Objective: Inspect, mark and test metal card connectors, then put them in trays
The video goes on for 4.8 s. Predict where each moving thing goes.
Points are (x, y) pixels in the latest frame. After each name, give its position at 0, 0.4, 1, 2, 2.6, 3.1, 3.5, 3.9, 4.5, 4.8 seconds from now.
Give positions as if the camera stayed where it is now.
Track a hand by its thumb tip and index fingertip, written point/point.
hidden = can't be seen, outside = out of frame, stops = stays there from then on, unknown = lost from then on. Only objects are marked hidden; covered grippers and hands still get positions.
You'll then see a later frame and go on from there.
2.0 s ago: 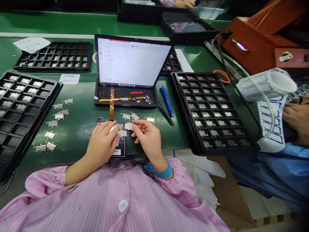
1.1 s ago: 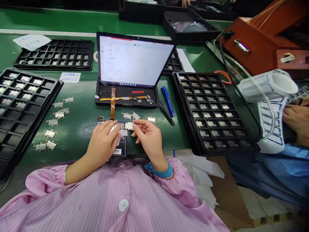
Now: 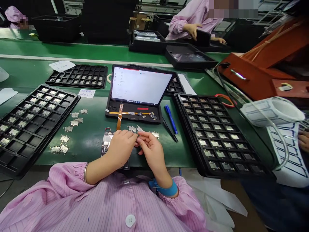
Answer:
silver metal card connector: (134, 138) (133, 138) (133, 139) (133, 139) (133, 137) (132, 138) (132, 138) (128, 144) (135, 147) (142, 151)
left hand: (136, 140)/(136, 140) (130, 146)/(130, 136) (124, 146)/(127, 139) unknown
right hand: (137, 138)/(138, 134) (138, 138)/(139, 134) (139, 138)/(140, 135) (140, 139)/(140, 136) (137, 144)/(130, 140) (137, 141)/(128, 141) (135, 140)/(133, 134) (133, 149)/(129, 141) (149, 147)/(149, 150) (151, 150)/(153, 155)

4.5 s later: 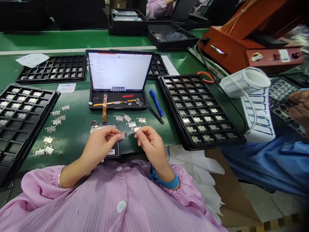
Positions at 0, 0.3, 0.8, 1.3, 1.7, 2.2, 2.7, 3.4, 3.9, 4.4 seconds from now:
silver metal card connector: (123, 135) (130, 138) (126, 136) (130, 134) (133, 132) (133, 132) (133, 132) (133, 132) hidden hidden
silver metal card connector: (49, 150) (49, 150) (49, 150) (48, 148) (68, 140) (99, 137) (110, 144) (113, 148) (122, 128) (120, 127)
small black test card holder: (133, 133) (135, 138) (131, 137) (128, 136) (122, 140) (118, 141) (118, 143) hidden hidden hidden
left hand: (120, 135)/(121, 136) (125, 137)/(127, 139) (104, 136)/(111, 129) (48, 150)/(52, 143) (71, 140)/(69, 140) (101, 139)/(101, 134) (110, 147)/(114, 140) (110, 149)/(117, 145) (115, 140)/(116, 131) (114, 140)/(116, 131)
right hand: (135, 133)/(136, 136) (138, 136)/(140, 140) (131, 138)/(132, 140) (129, 135)/(131, 138) (123, 139)/(125, 141) (118, 140)/(121, 143) (121, 138)/(125, 144) (115, 143)/(121, 149) (125, 128)/(126, 123) (122, 125)/(122, 122)

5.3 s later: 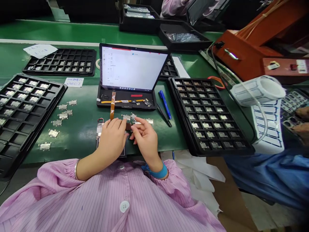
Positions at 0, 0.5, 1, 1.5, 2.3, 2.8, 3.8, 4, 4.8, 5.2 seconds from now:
silver metal card connector: (128, 128) (128, 127) (129, 126) (127, 127) (127, 128) (127, 127) (125, 129) (124, 135) (134, 143) (135, 147)
left hand: (125, 132)/(126, 121) (126, 127)/(127, 124) (126, 133)/(126, 122) (123, 136)/(122, 127) (123, 137)/(122, 127) (122, 137)/(121, 128) (121, 136)/(121, 128) (123, 138)/(122, 128) (136, 146)/(136, 139) (132, 148)/(136, 145)
right hand: (132, 127)/(133, 120) (132, 130)/(128, 130) (132, 127)/(132, 124) (131, 130)/(130, 125) (131, 130)/(130, 125) (134, 128)/(133, 125) (130, 131)/(127, 127) (131, 134)/(127, 135) (137, 144)/(136, 149) (135, 146)/(136, 149)

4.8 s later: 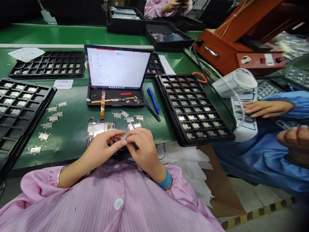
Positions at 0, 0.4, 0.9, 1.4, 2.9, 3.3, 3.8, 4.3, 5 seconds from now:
silver metal card connector: (124, 137) (124, 141) (126, 136) (149, 120) (151, 121) stops
silver metal card connector: (36, 150) (36, 150) (36, 150) (36, 150) (75, 131) (105, 138) (108, 140) (109, 141) (110, 136)
silver metal card connector: (44, 136) (44, 136) (44, 136) (43, 135) hidden (49, 131) stops
small black test card holder: hidden hidden (131, 135) (155, 119) (116, 140) (117, 135) (116, 140) stops
left hand: (126, 141)/(126, 135) (122, 142)/(126, 140) (115, 140)/(116, 125) (40, 134)/(40, 129) (72, 133)/(69, 133) (103, 138)/(105, 136) (108, 139)/(109, 137) (108, 139)/(110, 137) (111, 137)/(111, 129)
right hand: (127, 139)/(126, 144) (125, 141)/(126, 144) (134, 133)/(134, 136) (155, 119)/(158, 121) (118, 141)/(117, 142) (117, 137)/(117, 133) (118, 140)/(118, 139) (116, 141)/(117, 140) (115, 138)/(117, 137)

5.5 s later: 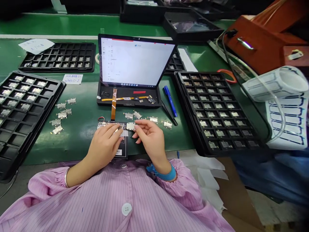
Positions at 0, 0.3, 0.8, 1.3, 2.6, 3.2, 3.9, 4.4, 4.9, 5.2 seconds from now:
left hand: (120, 137)/(123, 131) (120, 137)/(124, 131) (120, 136)/(124, 130) (128, 132)/(131, 124) (119, 138)/(119, 129) (118, 137)/(120, 129) stops
right hand: (134, 125)/(135, 123) (133, 125)/(135, 123) (133, 125)/(134, 123) (136, 126)/(134, 122) (137, 128)/(135, 125) (138, 129)/(134, 129) (137, 129)/(133, 130) (137, 129)/(134, 128) (136, 129)/(124, 129) (131, 129)/(128, 123)

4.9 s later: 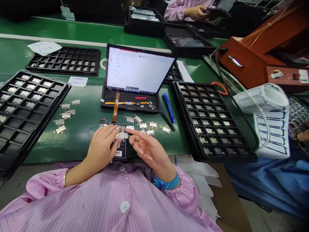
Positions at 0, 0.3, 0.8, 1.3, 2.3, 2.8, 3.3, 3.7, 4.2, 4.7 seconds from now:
silver metal card connector: (129, 128) (128, 130) (125, 150) (130, 153) (170, 142) (163, 144) (171, 139) (171, 141) stops
silver metal card connector: (60, 130) (60, 130) (60, 130) (60, 130) (63, 125) (60, 130) (64, 130) (119, 143) (120, 144) (123, 147)
small black test card holder: hidden hidden hidden hidden (173, 142) (168, 148) (172, 141) (135, 150) (130, 148) (128, 150)
left hand: (118, 139)/(120, 131) (118, 139)/(120, 132) (122, 144)/(124, 143) (127, 147)/(126, 149) (65, 123)/(64, 118) (65, 132)/(58, 132) (73, 132)/(69, 130) (120, 145)/(120, 153) (121, 139)/(118, 137) (123, 143)/(118, 141)
right hand: (138, 132)/(126, 132) (132, 132)/(129, 126) (125, 147)/(128, 149) (128, 151)/(131, 155) (171, 139)/(172, 140) (174, 142)/(174, 146) (171, 140)/(171, 142) (139, 149)/(140, 153) (134, 148)/(136, 154) (131, 149)/(132, 154)

